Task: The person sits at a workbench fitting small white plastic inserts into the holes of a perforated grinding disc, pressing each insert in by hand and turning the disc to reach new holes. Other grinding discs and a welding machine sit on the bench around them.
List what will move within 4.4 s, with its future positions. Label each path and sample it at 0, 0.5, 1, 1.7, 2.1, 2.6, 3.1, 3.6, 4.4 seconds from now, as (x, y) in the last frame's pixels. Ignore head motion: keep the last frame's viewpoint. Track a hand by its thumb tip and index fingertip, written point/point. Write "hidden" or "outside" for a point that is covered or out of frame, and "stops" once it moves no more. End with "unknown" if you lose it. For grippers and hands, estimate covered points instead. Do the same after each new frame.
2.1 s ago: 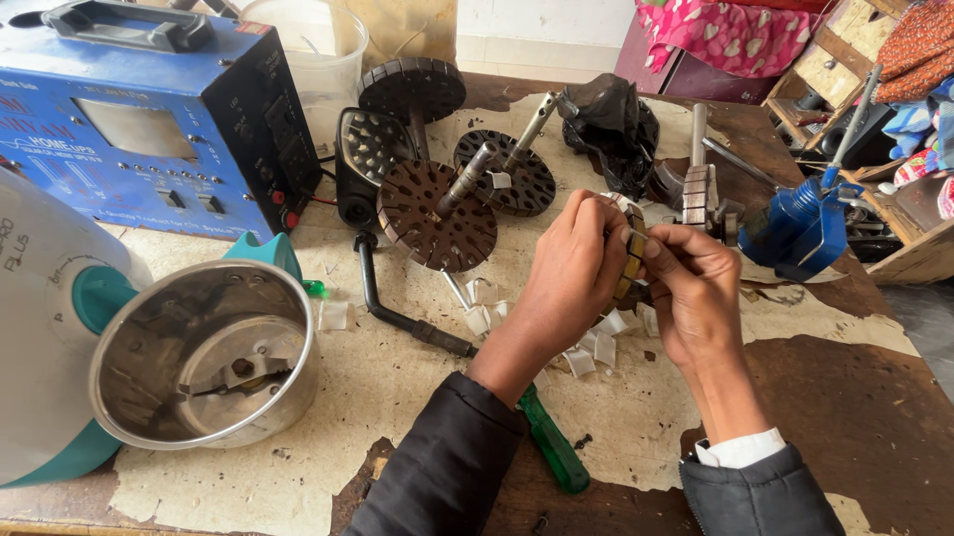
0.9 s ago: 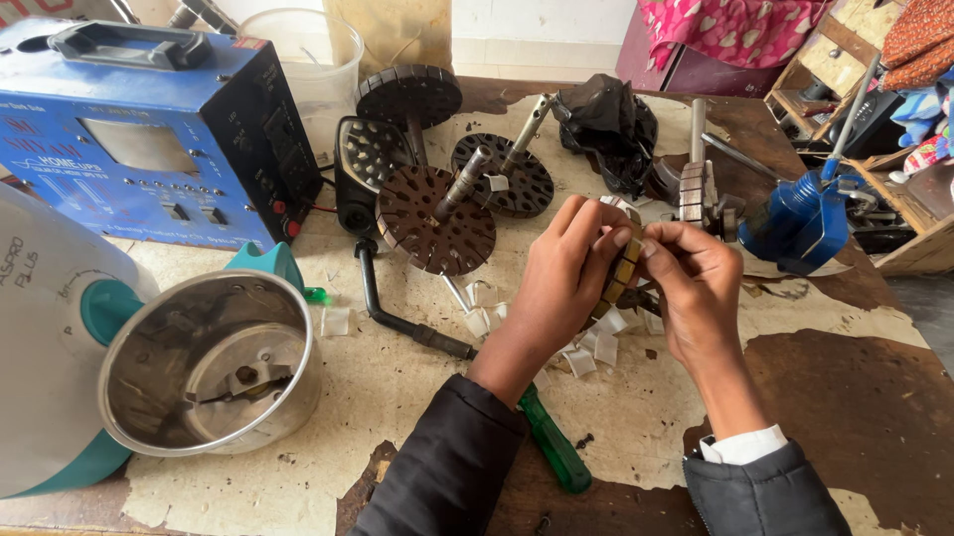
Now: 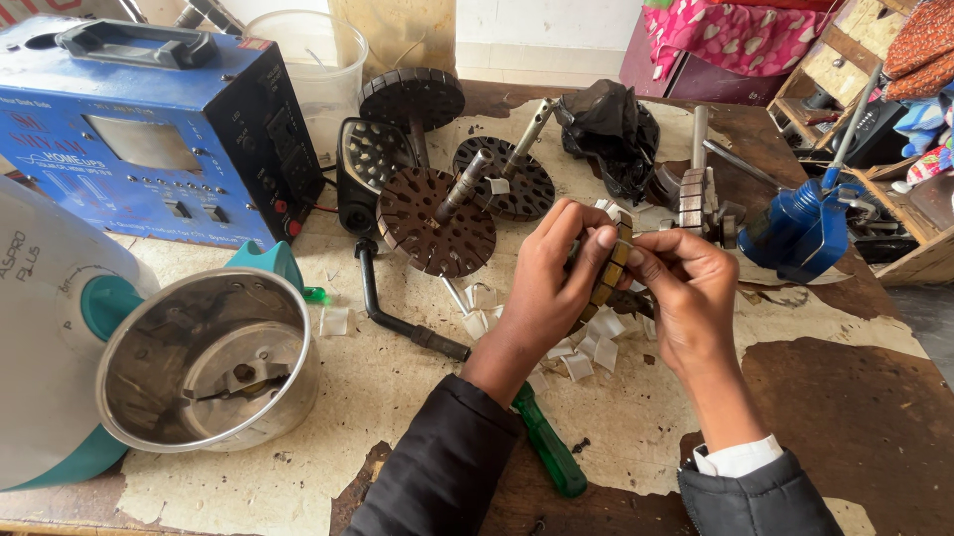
perforated metal disc with shaft and yellowish slotted rim: (608, 271) (606, 272) (601, 270) (598, 271) (599, 271) (600, 268) (614, 282) (619, 279) (595, 297)
left hand: (613, 230)/(605, 228) (616, 235)/(606, 231) (612, 232)/(600, 228) (610, 230)/(595, 232) (604, 228)/(587, 230) (593, 225)/(579, 231) (617, 251)/(619, 234) (593, 233)/(593, 226) (612, 236)/(584, 233)
right hand: (628, 252)/(629, 245) (636, 249)/(635, 247) (631, 248)/(627, 242) (631, 248)/(626, 243) (627, 249)/(622, 242) (631, 253)/(625, 245) (632, 255)/(640, 263) (665, 226)/(640, 234) (628, 253)/(620, 243)

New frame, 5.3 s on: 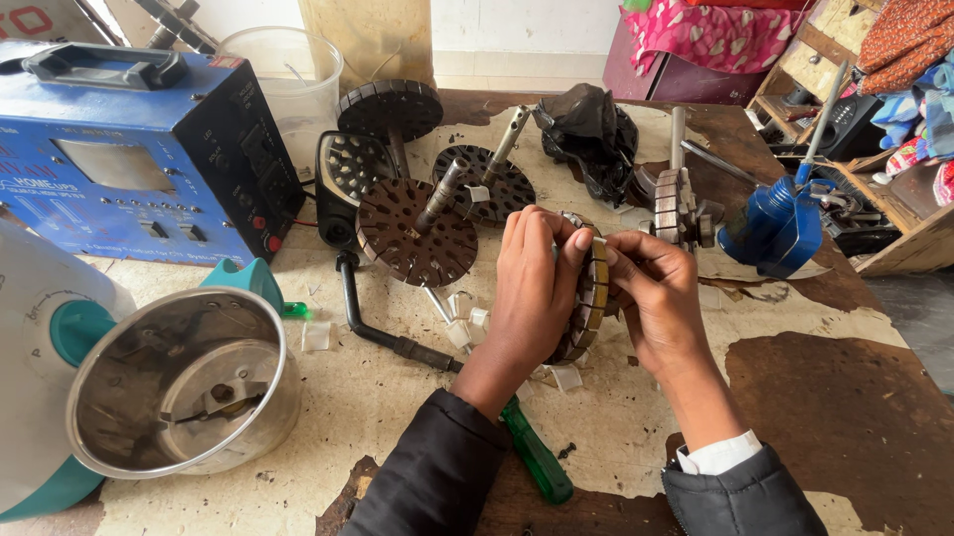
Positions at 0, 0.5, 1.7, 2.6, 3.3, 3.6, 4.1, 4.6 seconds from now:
left hand: (588, 232)/(567, 237) (593, 233)/(569, 237) (588, 228)/(578, 236) (601, 243)/(582, 240) (603, 246)/(586, 242) (597, 242)/(582, 242) (593, 237)/(582, 236) (606, 241)/(596, 245)
right hand: (607, 252)/(602, 248) (608, 250)/(603, 249) (617, 247)/(611, 244) (628, 244)/(619, 245) (630, 243)/(621, 247) (626, 243)/(618, 241) (625, 245)/(616, 242) (643, 261)/(624, 257)

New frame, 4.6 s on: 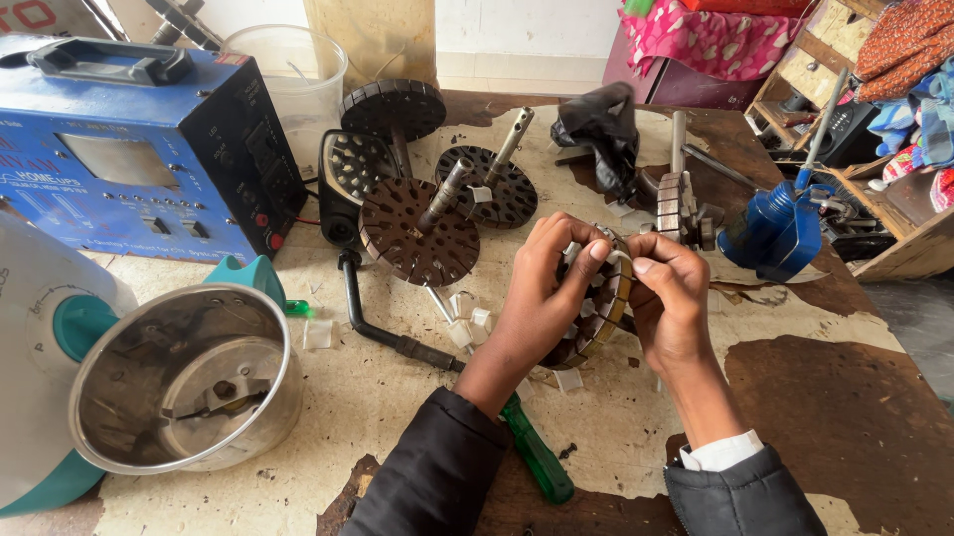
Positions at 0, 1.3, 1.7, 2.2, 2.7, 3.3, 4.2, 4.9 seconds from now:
left hand: (607, 243)/(597, 247) (611, 258)/(604, 251) (615, 257)/(612, 247) (609, 255)/(607, 239) (608, 251)/(593, 258) (621, 258)/(598, 261) (611, 252)/(592, 251) (606, 251)/(591, 250)

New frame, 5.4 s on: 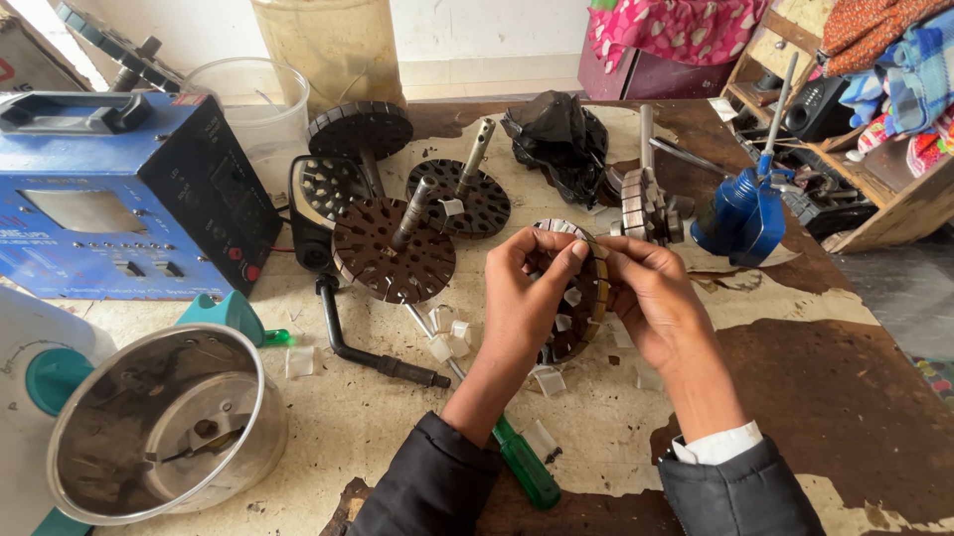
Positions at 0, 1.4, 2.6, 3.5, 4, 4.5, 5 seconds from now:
perforated metal disc with shaft and yellowish slotted rim: (568, 293) (579, 294) (570, 301) (567, 299) (553, 298) (544, 295) (536, 291)
left hand: (582, 247)/(577, 249) (583, 255)/(583, 244) (565, 262)/(580, 246) (566, 251)/(570, 240) (552, 246)/(554, 237) (547, 243)/(548, 237) (537, 236)/(535, 236)
right hand: (607, 252)/(594, 245) (606, 251)/(597, 250) (602, 261)/(598, 261) (598, 260)/(590, 257) (586, 259)/(579, 257) (582, 256)/(575, 255) (570, 254)/(564, 251)

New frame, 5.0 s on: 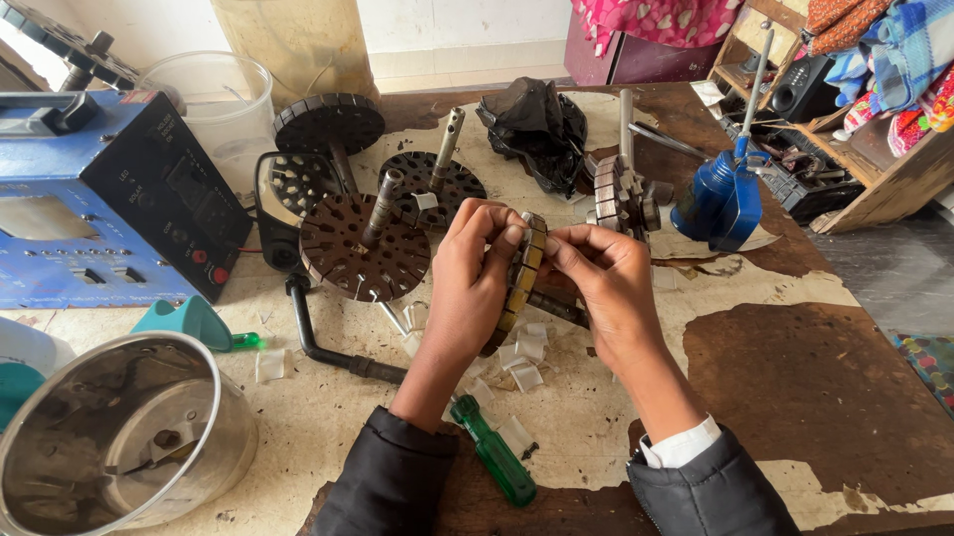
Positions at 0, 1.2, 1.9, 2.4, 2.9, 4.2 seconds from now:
perforated metal disc with shaft and yellowish slotted rim: (517, 283) (514, 285) (510, 289) (520, 287) (527, 289) (557, 289)
right hand: (551, 244)/(545, 242) (549, 247)/(550, 237) (545, 258)/(540, 218) (554, 259)/(543, 215) (560, 254)/(542, 214) (591, 258)/(557, 221)

